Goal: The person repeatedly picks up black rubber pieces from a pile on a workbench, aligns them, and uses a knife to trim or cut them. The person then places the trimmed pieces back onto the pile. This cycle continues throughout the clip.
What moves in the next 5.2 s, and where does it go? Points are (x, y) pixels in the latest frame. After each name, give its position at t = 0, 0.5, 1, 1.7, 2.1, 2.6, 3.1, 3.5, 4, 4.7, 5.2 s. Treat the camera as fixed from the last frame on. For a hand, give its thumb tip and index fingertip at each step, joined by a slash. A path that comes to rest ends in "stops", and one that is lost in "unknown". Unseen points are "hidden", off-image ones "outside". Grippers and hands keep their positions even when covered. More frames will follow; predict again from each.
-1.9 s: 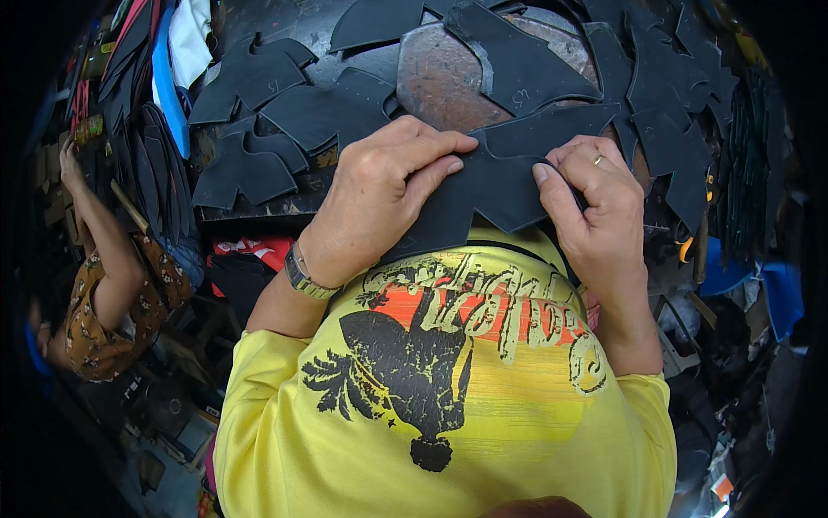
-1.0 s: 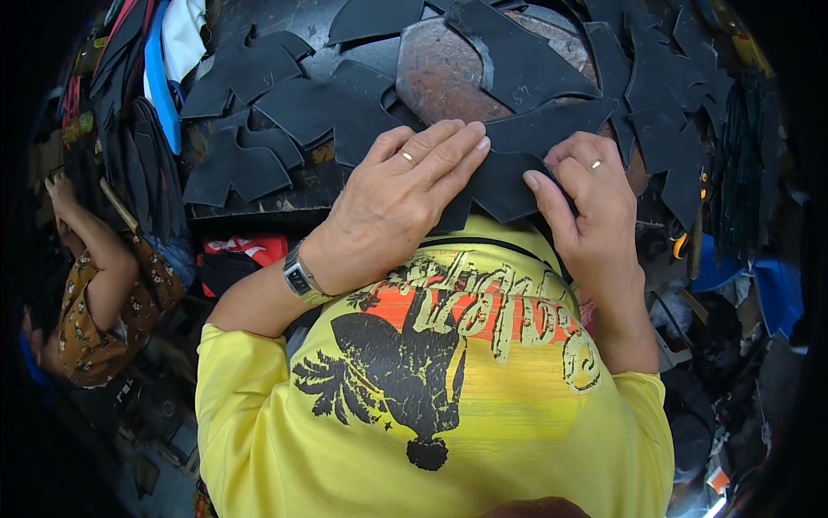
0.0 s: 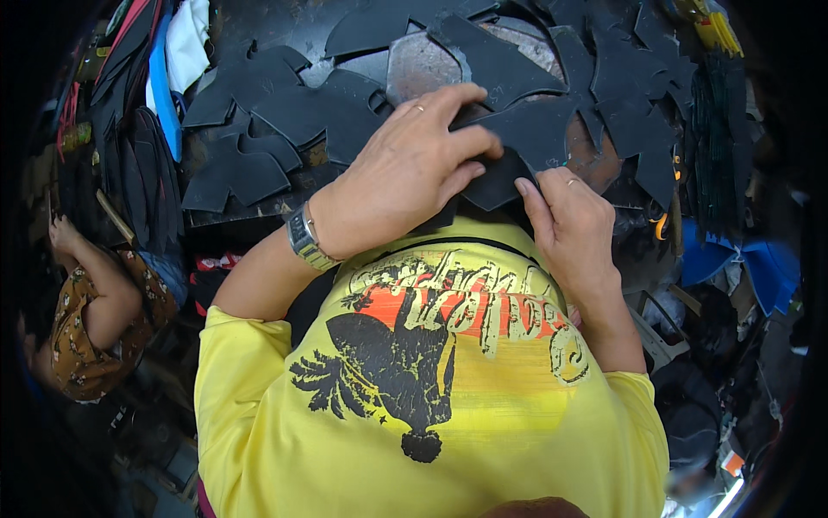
black notched rubber piece: (484, 180) (492, 185) (491, 188) (497, 211) (541, 201) (565, 197) (581, 184) (600, 147) (549, 220) (547, 193) (547, 182)
black curved rubber piece: (537, 127) (555, 121) (557, 117) (583, 206) (625, 195) (643, 200) (653, 191) (667, 178) (610, 206) (589, 215) (587, 210)
black curved rubber piece: (577, 71) (577, 71) (577, 71) (577, 71) (577, 71) (577, 71) (516, 51) (464, 135) (464, 135) (457, 125) (457, 125)
left hand: (467, 165)/(511, 126) (520, 165)/(550, 97) (507, 168)/(536, 100) (494, 197)/(492, 183) (536, 121)/(521, 110) (538, 59)/(515, 24) (538, 13)/(538, 1) (455, 91)/(472, 66) (489, 219)/(499, 200) (505, 182)/(507, 131) (507, 181)/(509, 133)
right hand: (521, 183)/(541, 193) (538, 184)/(553, 192) (536, 173)/(538, 191) (545, 218)/(548, 189) (588, 210)/(596, 188) (612, 205)/(618, 183) (638, 196)/(641, 178) (655, 191)/(654, 176) (647, 193)/(726, 168) (563, 150)/(571, 134) (565, 145)/(574, 138)

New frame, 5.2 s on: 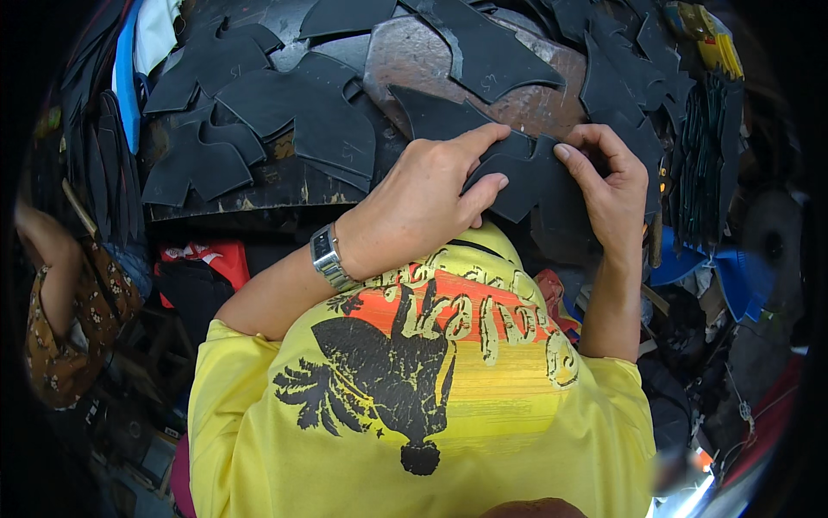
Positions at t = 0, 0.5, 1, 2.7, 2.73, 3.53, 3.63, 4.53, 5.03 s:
black notched rubber piece: (537, 188) (531, 192) (531, 194) (518, 204) (517, 203) (499, 210) (498, 204) (510, 176) (528, 191)
black curved rubber piece: (576, 220) (574, 220) (569, 222) hidden hidden (595, 198) (595, 201) (589, 199) (612, 209)
black curved rubber piece: (446, 120) (449, 120) (450, 120) (454, 138) (452, 137) (451, 133) (448, 123) (464, 114) (464, 108)
left hand: (496, 184)/(501, 133) (494, 187)/(507, 125) (502, 192)/(499, 159) (488, 209)/(502, 177) (479, 216)/(493, 189) (476, 208)/(490, 184) (458, 206)/(478, 165) (436, 186)/(469, 142) (483, 209)/(503, 147)
right hand: (558, 151)/(568, 144) (560, 163)/(568, 156) (557, 158)/(565, 153) (529, 176)/(536, 159) (528, 175)/(536, 159) (497, 218)/(493, 163) (499, 213)/(495, 162) (489, 207)/(485, 163) (506, 213)/(531, 151)

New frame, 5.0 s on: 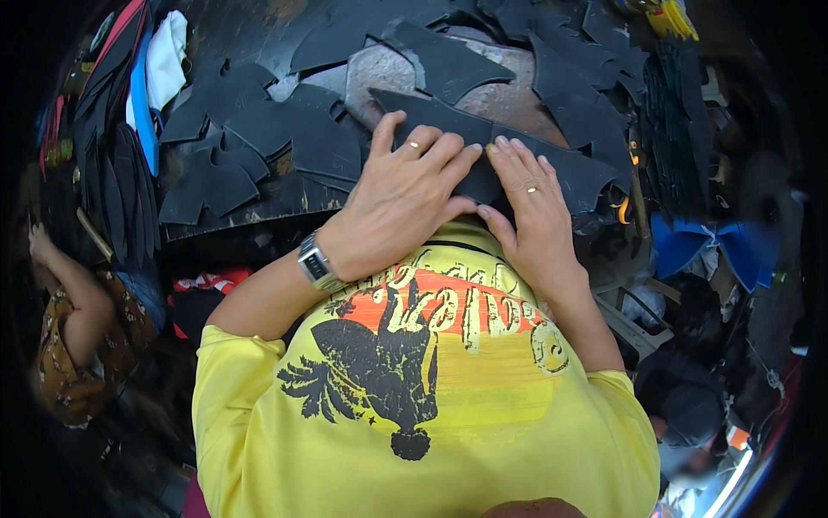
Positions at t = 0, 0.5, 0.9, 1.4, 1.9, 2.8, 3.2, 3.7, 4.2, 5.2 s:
black notched rubber piece: (492, 175) (509, 196) (262, 123) (273, 123) stops
black curved rubber piece: (576, 179) (574, 210) (233, 177) (223, 179) stops
black curved rubber piece: (430, 117) (393, 130) (307, 79) (313, 69) stops
black curved rubber piece: (449, 65) (449, 65) (449, 65) (449, 65) (464, 112) (438, 117) (440, 122) (513, 134) (512, 128) (501, 122)
black notched rubber piece: (589, 119) (589, 119) (589, 119) (581, 118) (587, 123) (485, 230) (471, 222) (466, 204) (452, 175) (460, 160)
left hand: (463, 207)/(471, 147) (485, 196)/(501, 158) (245, 97)/(236, 91) (420, 77)/(435, 33) (439, 116)/(453, 76) (465, 235)/(469, 195) (416, 221)/(416, 192) (435, 199)/(434, 174) (430, 174)/(430, 136) (430, 151)/(445, 127)
right hand: (486, 209)/(497, 146) (605, 134)/(626, 99) (566, 134)/(595, 85) (557, 140)/(591, 77) (593, 138)/(616, 99) (498, 189)/(490, 177) (494, 136)/(506, 105) (563, 115)/(563, 96) (509, 172)/(526, 176) (494, 146)/(516, 154)

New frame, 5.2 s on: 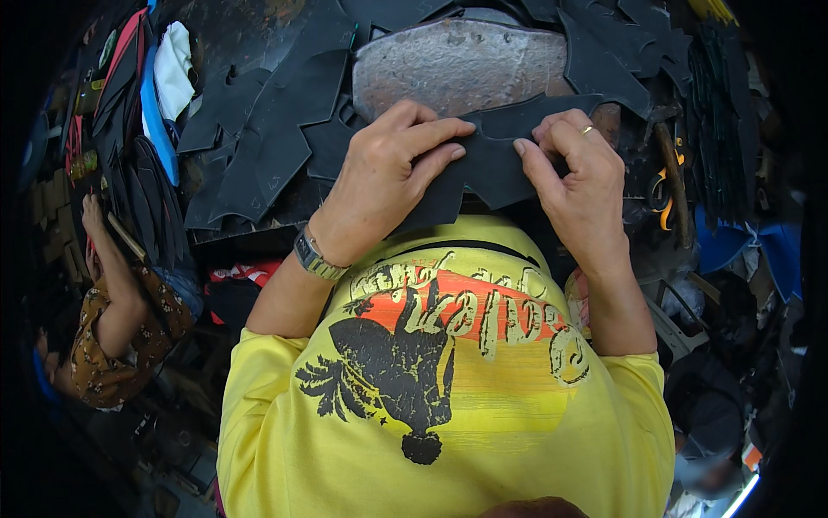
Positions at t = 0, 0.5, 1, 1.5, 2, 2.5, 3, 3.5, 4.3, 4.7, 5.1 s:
black curved rubber piece: (530, 117) (528, 115) (528, 116) (541, 117) (552, 122) (565, 111) (565, 119) (566, 115) (622, 159) (661, 210) (609, 222)
black notched rubber piece: (479, 168) (475, 170) (480, 174) (484, 171) (487, 186) (498, 184) (488, 193) (488, 198) (519, 189) (564, 200) (572, 201)
left hand: (453, 150)/(468, 124) (459, 152)/(476, 124) (458, 156)/(480, 128) (479, 148)/(496, 109) (505, 167)/(545, 112) (510, 158)/(533, 106) (503, 167)/(534, 123) (504, 171)/(532, 120) (499, 176)/(525, 114) (544, 168)/(587, 146) (566, 179)/(598, 169)
right hand: (523, 143)/(548, 153) (522, 143)/(546, 153) (524, 145)/(547, 149) (534, 159)/(553, 149) (544, 174)/(554, 156) (552, 177)/(606, 141) (549, 184)/(597, 127) (549, 177)/(553, 155) (570, 177)/(589, 145) (653, 196)/(799, 251) (604, 217)/(616, 173)

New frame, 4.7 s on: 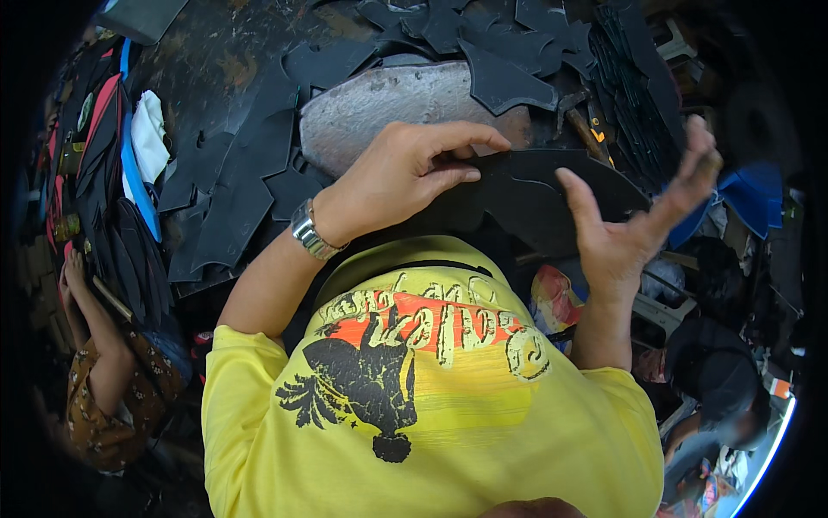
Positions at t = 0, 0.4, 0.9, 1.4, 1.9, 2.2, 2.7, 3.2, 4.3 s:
black curved rubber piece: (580, 179) (541, 209) (552, 216) (551, 230) (542, 221) (534, 216) (527, 168) (526, 154) (510, 158)
black notched rubber piece: (489, 197) (503, 200) (492, 207) (486, 200) (467, 174) (485, 190) (479, 151) (479, 144) (472, 149)
black curved rubber piece: (503, 80) (503, 80) (529, 90) (526, 96) (432, 132) (398, 125) (385, 123) (389, 125) (394, 132)
left hand: (466, 175)/(497, 145) (491, 181)/(517, 165) (518, 87)/(534, 64) (515, 95)/(544, 78) (431, 129)/(438, 104) (457, 193)/(453, 153) (450, 159)/(444, 121) (451, 158)/(445, 126) (443, 183)/(448, 159)
right hand: (563, 167)/(707, 138) (539, 207)/(539, 166) (560, 198)/(554, 182) (547, 201)/(542, 178) (521, 171)/(520, 151) (509, 138)/(507, 127) (489, 119)/(499, 117) (482, 107)/(493, 108) (474, 121)/(469, 103)

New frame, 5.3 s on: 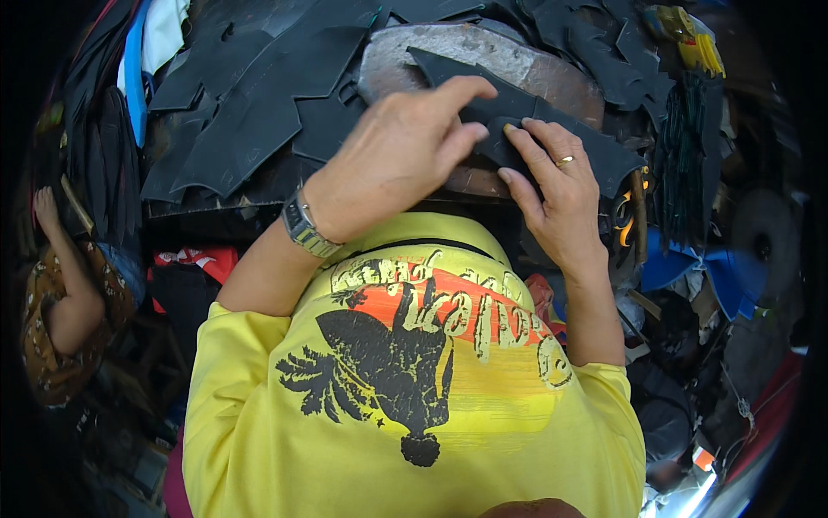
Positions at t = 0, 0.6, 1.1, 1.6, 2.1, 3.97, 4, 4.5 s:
black curved rubber piece: (608, 158) (605, 159) (599, 162) (591, 169) (596, 140) (581, 130) (580, 133) (579, 125)
black notched rubber piece: (530, 136) (525, 137) (521, 133) (525, 137) (520, 123) (507, 119) stops
black curved rubber piece: (468, 85) (472, 91) (469, 89) (470, 85) (469, 89) (451, 104) (451, 106) (460, 96)
wooden-handled hammer: (638, 197) (638, 197) (638, 197) (642, 183) (647, 173) (521, 179) (519, 182) (682, 195)
left hand: (468, 140)/(480, 96) (452, 136)/(469, 105) (447, 136)/(470, 108) (451, 155)/(476, 113) (462, 107)/(473, 63) (434, 119)/(451, 76) (434, 119)/(452, 76) (457, 132)/(464, 59)
right hand: (510, 171)/(515, 130) (507, 170)/(498, 136) (492, 160)/(490, 131) (624, 195)/(636, 160) (647, 193)/(660, 171) (514, 222)/(530, 179) (513, 229)/(529, 185) (629, 225)/(656, 200)

